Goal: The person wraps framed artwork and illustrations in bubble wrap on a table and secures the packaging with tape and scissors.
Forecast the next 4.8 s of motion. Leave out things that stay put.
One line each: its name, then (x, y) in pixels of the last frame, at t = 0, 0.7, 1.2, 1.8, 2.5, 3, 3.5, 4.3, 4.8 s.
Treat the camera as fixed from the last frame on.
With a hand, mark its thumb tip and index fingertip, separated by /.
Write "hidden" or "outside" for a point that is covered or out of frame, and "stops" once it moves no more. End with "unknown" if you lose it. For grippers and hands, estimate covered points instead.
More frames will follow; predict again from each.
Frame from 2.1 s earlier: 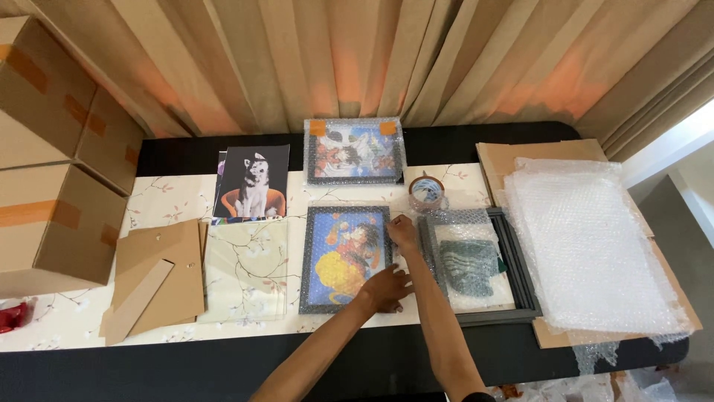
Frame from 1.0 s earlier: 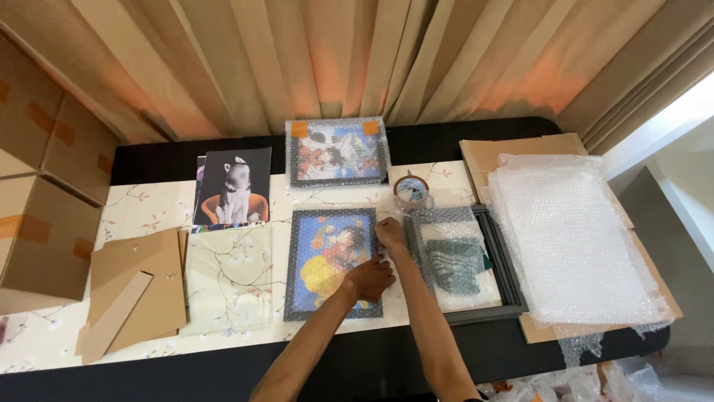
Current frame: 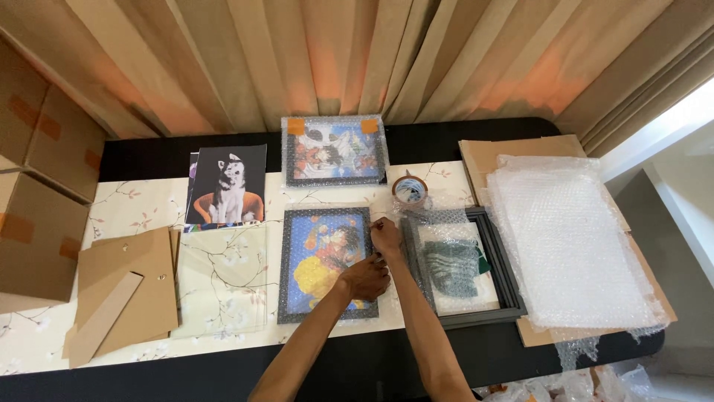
bubble wrap sheet: (380, 260) (381, 260) (399, 259) (426, 252) (324, 251) (314, 268) (341, 273) (420, 255) (418, 252)
left hand: (382, 288)/(376, 282) (382, 286)/(380, 281) (377, 291)/(381, 272) (399, 299)/(405, 275) (323, 247)/(294, 210) (268, 286)/(250, 256) (332, 252)/(323, 220) (359, 306)/(381, 303) (375, 304)/(389, 298)
right hand: (373, 224)/(373, 229) (374, 226)/(372, 231) (454, 230)/(469, 228) (473, 223)/(477, 219) (310, 232)/(305, 215) (317, 260)/(314, 249) (361, 285)/(373, 257) (459, 267)/(460, 260) (461, 266)/(460, 259)

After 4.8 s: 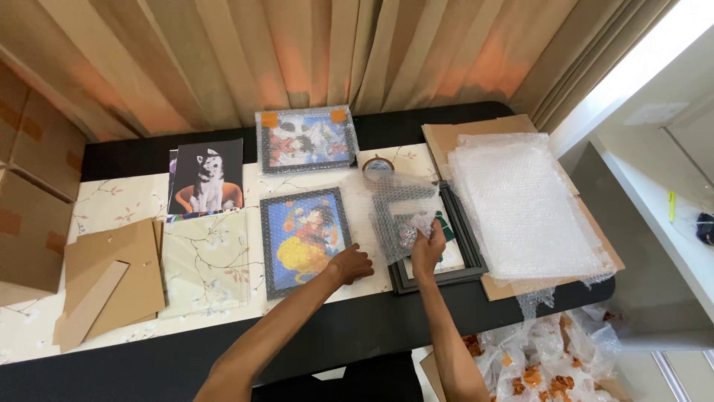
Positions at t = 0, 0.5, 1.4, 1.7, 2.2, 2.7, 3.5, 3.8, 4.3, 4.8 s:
bubble wrap sheet: (385, 223) (382, 222) (293, 239) (297, 240) (299, 241) (299, 239) (299, 240) (300, 243) (300, 243) (308, 241)
left hand: (351, 278)/(364, 272) (359, 278)/(358, 266) (333, 331)/(326, 328) (325, 353)/(323, 360) (259, 254)/(248, 246) (258, 265)/(254, 265) (259, 264)/(256, 263) (267, 270)/(255, 266) (251, 269)/(247, 273) (254, 239)/(245, 234)
right hand: (420, 228)/(419, 222) (413, 231)/(411, 226) (274, 275)/(267, 257) (268, 279)/(263, 262) (260, 293)/(255, 279) (327, 259)/(341, 242) (317, 268)/(339, 252) (329, 245)/(347, 235) (345, 244)/(354, 233) (334, 268)/(355, 248)

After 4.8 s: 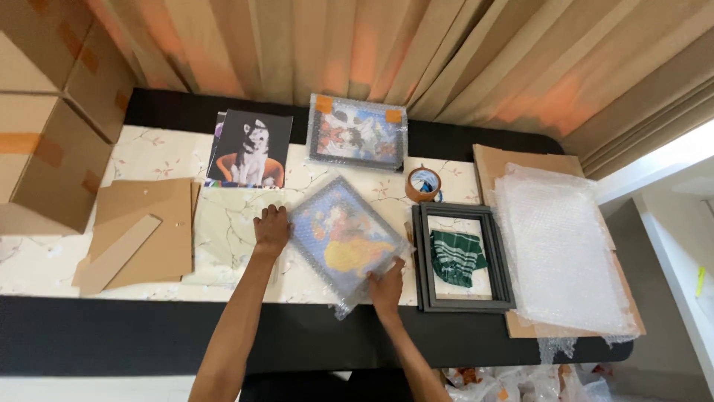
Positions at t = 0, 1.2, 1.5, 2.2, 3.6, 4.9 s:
left hand: (290, 225)/(282, 218) (273, 272)/(269, 254) (274, 262)/(270, 248) (279, 236)/(267, 225) (283, 274)/(295, 258) (285, 269)/(296, 256)
right hand: (370, 274)/(394, 259) (388, 265)/(393, 250) (391, 264)/(398, 248) (395, 265)/(397, 252) (398, 299)/(389, 274) (403, 286)/(403, 272)

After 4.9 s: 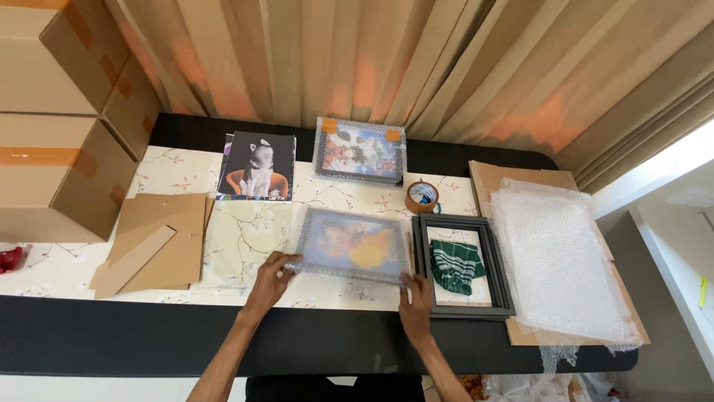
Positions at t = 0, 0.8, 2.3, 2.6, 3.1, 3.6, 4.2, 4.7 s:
framed blue and yellow anime picture: (351, 246) (350, 247) (350, 269) stops
bubble wrap sheet: (350, 246) (349, 247) (350, 269) stops
roll of brown packing tape: (422, 198) (422, 198) (422, 198) (421, 194) (418, 193) (382, 224) (374, 224) (372, 225)
left hand: (293, 270)/(302, 257) (307, 207)/(310, 199) (327, 228)/(334, 220) (336, 247)/(343, 240) (337, 247)/(344, 240) (387, 237)/(378, 240) (369, 240)/(366, 226) (368, 248)/(362, 238)
right hand: (403, 288)/(403, 274) (403, 213)/(401, 203) (379, 217)/(379, 216) (415, 211)/(420, 198) (424, 205)/(423, 201) (389, 243)/(386, 238) (373, 248)/(374, 244) (370, 244)/(371, 244)

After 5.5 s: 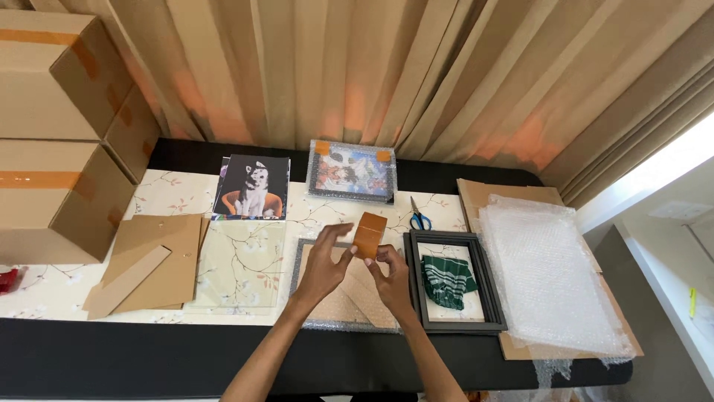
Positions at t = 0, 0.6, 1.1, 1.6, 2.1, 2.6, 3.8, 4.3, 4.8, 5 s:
roll of brown packing tape: (369, 236) (374, 237) (371, 243) (360, 253) (368, 259) (364, 272) (355, 289) (361, 288) (375, 244) (380, 222)
left hand: (356, 247)/(355, 228) (367, 252)/(374, 244) (360, 250)/(367, 245) (352, 259)/(355, 248) (352, 269)/(357, 254) (355, 255)/(358, 253) (339, 235)/(346, 235) (340, 229)/(342, 233) (380, 203)/(381, 205) (386, 198)/(386, 200)
right hand: (366, 257)/(370, 255) (364, 260)/(367, 266) (361, 264)/(367, 273) (357, 268)/(361, 276) (361, 264)/(366, 270) (364, 262)/(363, 267) (350, 277)/(359, 292) (361, 271)/(363, 291) (395, 227)/(389, 242) (417, 221)/(423, 223)

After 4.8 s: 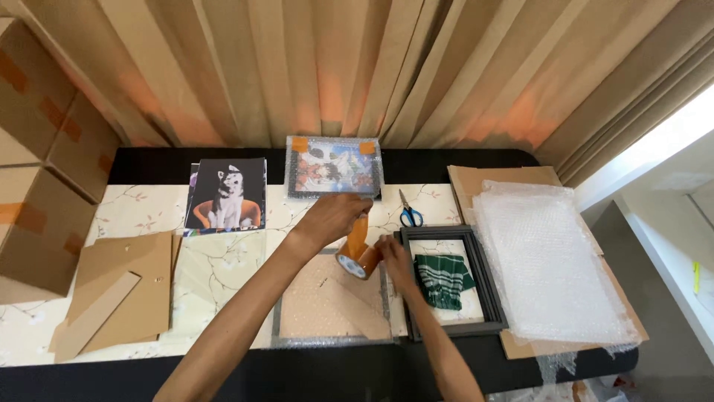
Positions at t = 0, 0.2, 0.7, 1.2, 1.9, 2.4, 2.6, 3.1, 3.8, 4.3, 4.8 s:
roll of brown packing tape: (358, 260) (364, 232) (344, 223) (341, 221) (340, 225) (340, 224) (341, 225) (343, 226) (343, 225) (349, 220) (350, 222)
blue-handled scissors: (408, 211) (408, 211) (404, 207) (413, 196) (376, 223) (367, 220) (367, 221) (368, 221) (365, 227) (378, 230) (365, 231)
left hand: (360, 213)/(362, 215) (369, 204)/(368, 206) (352, 190)/(356, 190) (351, 186)/(354, 189) (349, 188)/(355, 189) (354, 190)/(355, 190) (354, 191)/(355, 192) (354, 192)/(356, 193) (354, 192)/(355, 192) (347, 188)/(348, 188) (350, 188)/(350, 188)
right hand: (382, 232)/(377, 248) (407, 217)/(414, 219) (410, 217)/(418, 217) (419, 206)/(422, 204) (377, 238)/(382, 219) (369, 234)/(377, 220) (370, 234)/(376, 221) (375, 231)/(377, 223) (367, 243)/(370, 221) (377, 249)/(381, 227) (351, 232)/(366, 233)

